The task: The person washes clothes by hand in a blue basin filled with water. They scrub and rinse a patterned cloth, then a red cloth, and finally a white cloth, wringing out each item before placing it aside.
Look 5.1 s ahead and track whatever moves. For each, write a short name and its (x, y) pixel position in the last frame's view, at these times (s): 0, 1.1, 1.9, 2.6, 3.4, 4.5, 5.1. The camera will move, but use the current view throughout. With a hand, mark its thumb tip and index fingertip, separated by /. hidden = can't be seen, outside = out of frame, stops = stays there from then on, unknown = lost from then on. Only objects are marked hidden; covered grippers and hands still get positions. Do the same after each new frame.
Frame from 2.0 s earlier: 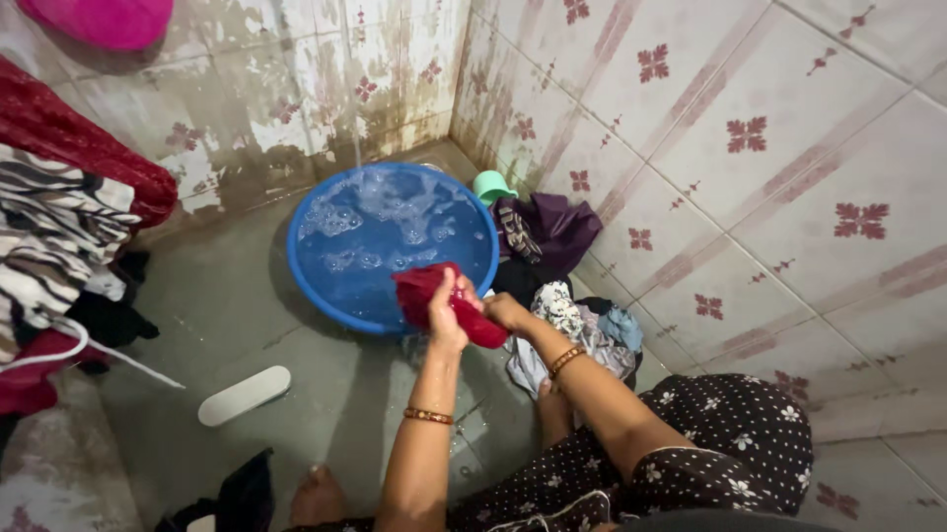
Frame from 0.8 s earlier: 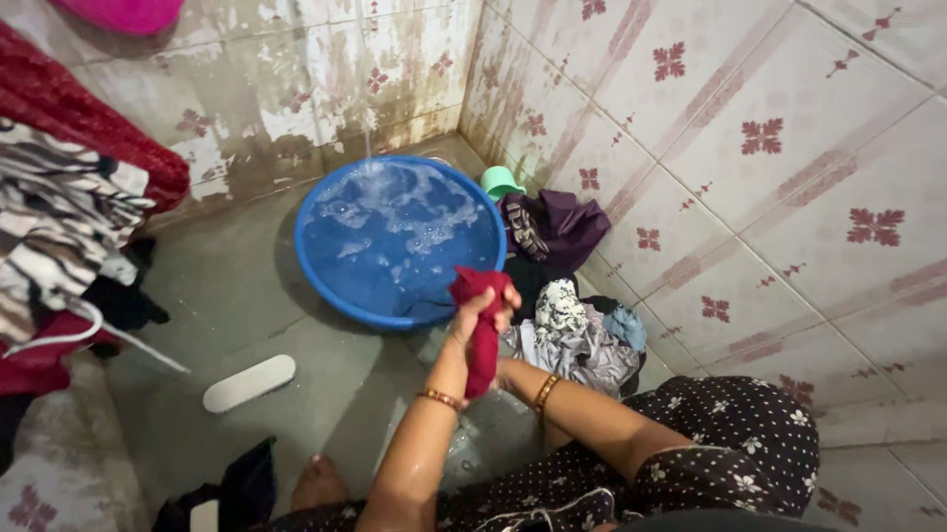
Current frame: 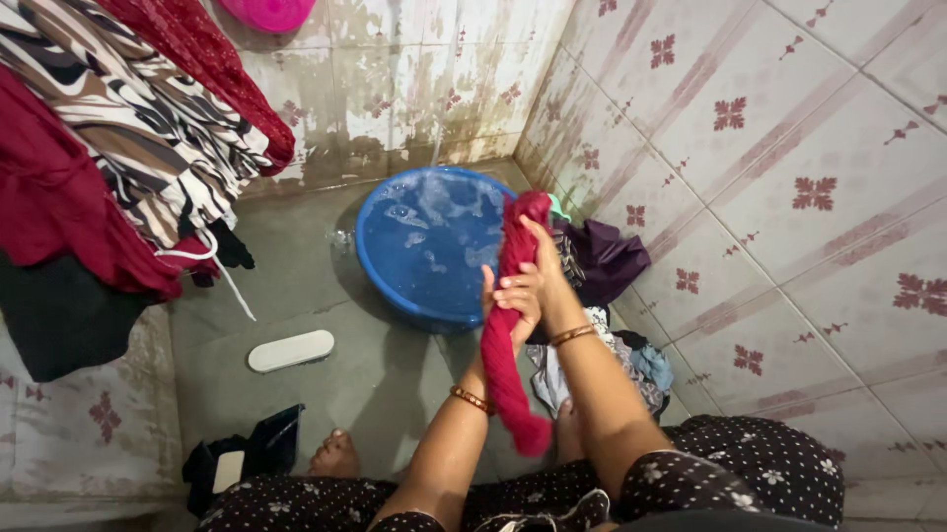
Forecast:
red cloth: (506, 318) (498, 341) (510, 365) (515, 349) (513, 383) (526, 330) (492, 249)
left hand: (489, 266)/(521, 268) (507, 249)/(535, 251) (550, 287)/(552, 286) (557, 269)/(567, 269) (561, 305)/(559, 294) (517, 266)/(508, 254) (524, 241)/(473, 217)
right hand: (523, 231)/(510, 235) (523, 267)/(494, 266) (502, 251)/(509, 252) (568, 228)/(521, 208) (504, 266)/(503, 265) (511, 280)/(520, 255) (571, 244)/(535, 216)

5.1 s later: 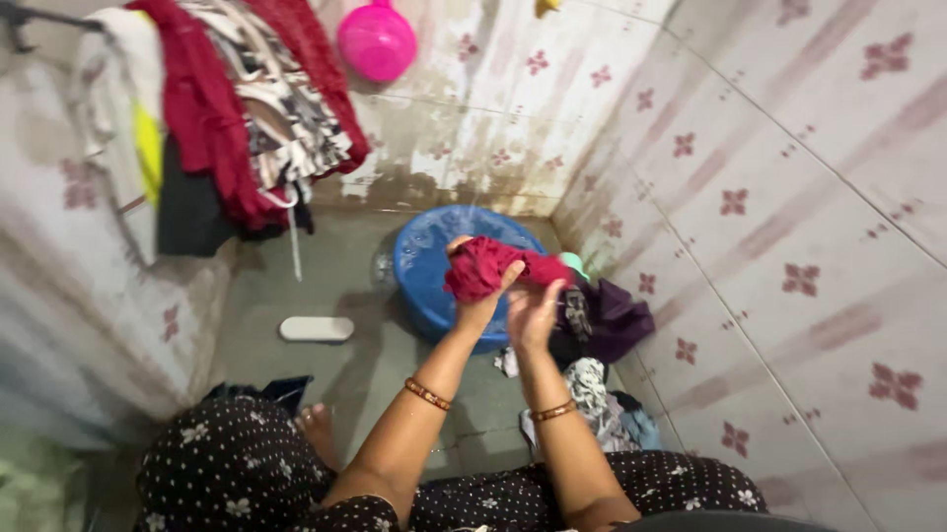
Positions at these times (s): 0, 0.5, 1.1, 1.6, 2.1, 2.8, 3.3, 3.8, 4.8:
red cloth: (496, 269) (574, 281) (467, 218) (551, 254) (325, 100) (292, 88) (320, 102) (289, 88) (282, 99)
left hand: (522, 266)/(486, 242) (522, 295)/(505, 248) (484, 182)/(460, 162) (552, 267)/(571, 206) (193, 13)/outside (263, 74)/(247, 20) (251, 71)/(276, 49) (251, 110)/(252, 89) (464, 160)/(468, 149)
right hand: (564, 281)/(539, 254) (551, 276)/(548, 265) (474, 315)/(506, 275) (515, 241)/(580, 244) (261, 6)/outside (339, 129)/(361, 81) (363, 203)/(372, 209) (202, 14)/outside (579, 427)/(615, 412)

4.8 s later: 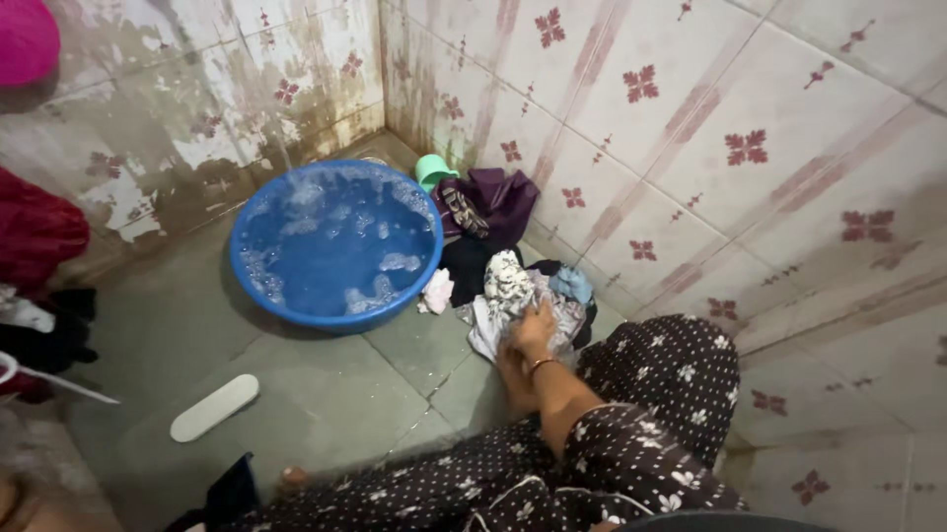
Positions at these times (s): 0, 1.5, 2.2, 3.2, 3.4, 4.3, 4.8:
white cloth with dark floral print: (507, 281) (379, 276) (310, 217) (321, 266) (316, 275) (320, 192) (324, 264)
left hand: (109, 194)/(102, 173) (361, 292)/(349, 279) (247, 257)/(178, 240) (331, 320)/(324, 309) (330, 312)/(326, 314) (253, 134)/(225, 115) (337, 307)/(334, 300)
right hand: (508, 321)/(530, 289) (383, 228)/(390, 238) (375, 138)/(381, 134) (344, 285)/(341, 271) (352, 295)/(354, 293) (361, 100)/(362, 76) (365, 296)/(356, 287)

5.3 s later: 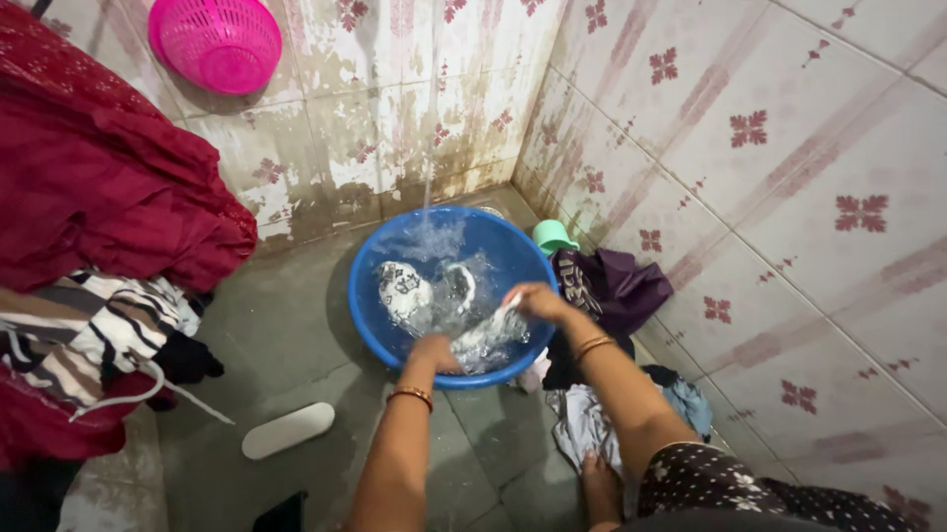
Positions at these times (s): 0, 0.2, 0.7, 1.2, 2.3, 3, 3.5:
white cloth with dark floral print: (462, 318) (475, 301) (468, 287) (449, 301) (468, 182) (446, 286) (445, 276)
left hand: (457, 367)/(447, 348) (439, 295)/(432, 286) (451, 253)/(436, 238) (441, 349)/(439, 344) (434, 84)/(412, 55) (449, 347)/(446, 337) (458, 314)/(455, 310)
right hand: (510, 307)/(499, 302) (525, 249)/(523, 240) (535, 244)/(526, 224) (467, 345)/(457, 325) (589, 45)/(596, 27) (464, 339)/(458, 324) (473, 324)/(472, 312)

